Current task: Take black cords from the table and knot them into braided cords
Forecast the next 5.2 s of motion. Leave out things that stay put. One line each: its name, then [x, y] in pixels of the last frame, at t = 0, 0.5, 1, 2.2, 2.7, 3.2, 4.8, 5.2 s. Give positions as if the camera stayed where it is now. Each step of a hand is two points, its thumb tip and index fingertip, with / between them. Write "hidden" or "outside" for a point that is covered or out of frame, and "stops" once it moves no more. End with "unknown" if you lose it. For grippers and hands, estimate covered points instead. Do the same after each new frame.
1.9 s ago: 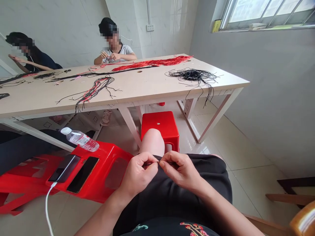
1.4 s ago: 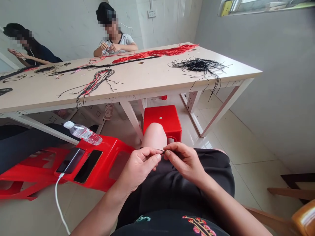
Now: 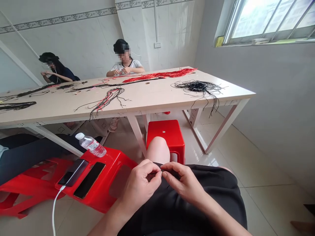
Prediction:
thin black cord: [161, 172] [163, 175] [165, 178] [169, 170] [179, 170] [181, 172] [168, 184] [168, 179]
left hand: [158, 171]/[161, 176] [158, 174]/[161, 177] [158, 178]/[161, 180] [157, 178]/[159, 179] [157, 177]/[159, 179] [158, 177]/[160, 179] [164, 188]/[168, 188] [164, 182]/[170, 179]
right hand: [164, 173]/[160, 169] [165, 175]/[165, 179] [170, 180]/[168, 181] [176, 166]/[177, 170] [196, 166]/[196, 170] [199, 168]/[199, 171] unknown

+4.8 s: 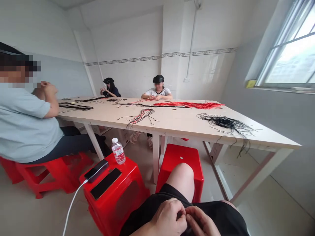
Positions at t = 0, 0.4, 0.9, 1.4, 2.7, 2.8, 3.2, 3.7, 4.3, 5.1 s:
thin black cord: [186, 214] [186, 208] [182, 212] [183, 190] [192, 177] [192, 177] [190, 177] [196, 181] [201, 193] [195, 216]
left hand: [182, 216]/[185, 219] [182, 209]/[189, 209] [168, 203]/[168, 211] [163, 183]/[163, 183] [171, 165]/[169, 164] [170, 165]/[168, 164] [169, 168]/[166, 161] [177, 178]/[176, 170] [197, 193]/[202, 197] [191, 216]/[188, 216]

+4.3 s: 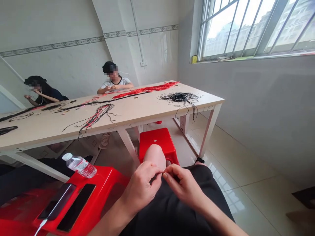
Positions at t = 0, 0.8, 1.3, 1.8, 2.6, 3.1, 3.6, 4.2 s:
thin black cord: [162, 173] [162, 195] [161, 198] [159, 200] [161, 180] [163, 175] [153, 172] [162, 176]
left hand: [159, 175]/[164, 175] [159, 197]/[157, 198] [156, 200]/[155, 200] [156, 203]/[154, 205] [133, 187]/[129, 193] [138, 179]/[135, 184] [150, 175]/[148, 177] [156, 179]/[155, 183]
right hand: [164, 175]/[165, 181] [166, 196]/[168, 199] [163, 201]/[164, 203] [159, 202]/[162, 202] [194, 172]/[193, 177] [199, 157]/[198, 162] [150, 199]/[144, 179] [161, 182]/[158, 167]

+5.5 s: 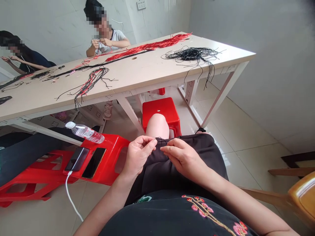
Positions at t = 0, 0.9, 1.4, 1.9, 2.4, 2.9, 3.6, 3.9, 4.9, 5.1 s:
thin black cord: [159, 142] [160, 142] [161, 145] [162, 141] [159, 138] [162, 145] [159, 144] [156, 140] [154, 139] [151, 140]
left hand: [156, 140]/[155, 141] [160, 143]/[159, 141] [162, 147]/[162, 146] [157, 143]/[155, 146] [154, 142]/[152, 143] [160, 146]/[159, 146] [155, 141]/[153, 142] [152, 138]/[150, 139] [152, 141]/[152, 142] [150, 140]/[150, 142]
right hand: [166, 152]/[159, 151] [162, 145]/[160, 145] [163, 145]/[161, 145] [170, 132]/[169, 133] [168, 149]/[163, 149] [158, 139]/[159, 141] [154, 147]/[158, 149] [162, 137]/[161, 137] [158, 143]/[154, 147] [156, 146]/[152, 149]

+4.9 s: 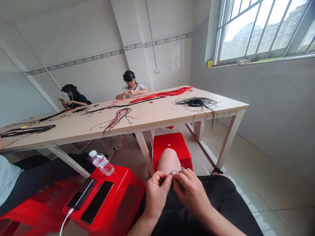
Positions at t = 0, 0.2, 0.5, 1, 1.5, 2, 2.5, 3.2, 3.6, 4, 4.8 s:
thin black cord: [173, 174] [170, 175] [171, 178] [173, 182] [171, 171] [176, 178] [174, 176] [174, 174] [176, 178] [178, 178] [179, 175]
left hand: [172, 176]/[171, 177] [170, 174]/[169, 177] [170, 173]/[168, 175] [170, 169]/[168, 171] [169, 165]/[166, 167] [175, 175]/[172, 176] [173, 171]/[170, 173] [172, 169]/[169, 171] [175, 172]/[173, 173] [180, 175]/[177, 177] [183, 180]/[180, 179]
right hand: [177, 178]/[173, 183] [175, 182]/[171, 185] [175, 187]/[171, 189] [178, 209]/[182, 210] [183, 201]/[185, 206] [179, 180]/[177, 180] [180, 190]/[183, 187] [174, 192]/[182, 183] [179, 186]/[178, 187] [179, 176]/[180, 181] [180, 177]/[181, 181]

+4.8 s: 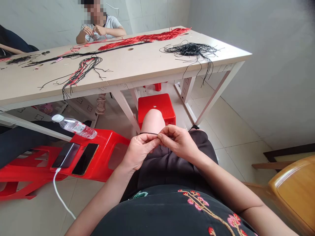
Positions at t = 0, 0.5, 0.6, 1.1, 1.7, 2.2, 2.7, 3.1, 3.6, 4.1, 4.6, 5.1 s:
thin black cord: [158, 135] [158, 138] [157, 138] [161, 137] [159, 145] [162, 142] [161, 138] [157, 134] [158, 138] [161, 137] [162, 137] [159, 139]
left hand: [162, 140]/[160, 138] [158, 138]/[155, 139] [157, 137]/[154, 138] [159, 143]/[156, 144] [157, 144]/[154, 146] [159, 147]/[156, 148] [162, 148]/[159, 148] [159, 137]/[155, 137] [156, 137]/[154, 139] [158, 138]/[155, 141] [160, 138]/[156, 142] [162, 140]/[158, 145]
right hand: [159, 136]/[160, 140] [162, 139]/[164, 133] [157, 147]/[159, 138] [176, 125]/[175, 130] [171, 135]/[164, 131] [163, 140]/[159, 141] [171, 125]/[169, 126] [155, 144]/[157, 145] [161, 145]/[159, 149] [167, 139]/[167, 144] [168, 137]/[168, 140] [161, 144]/[158, 140]

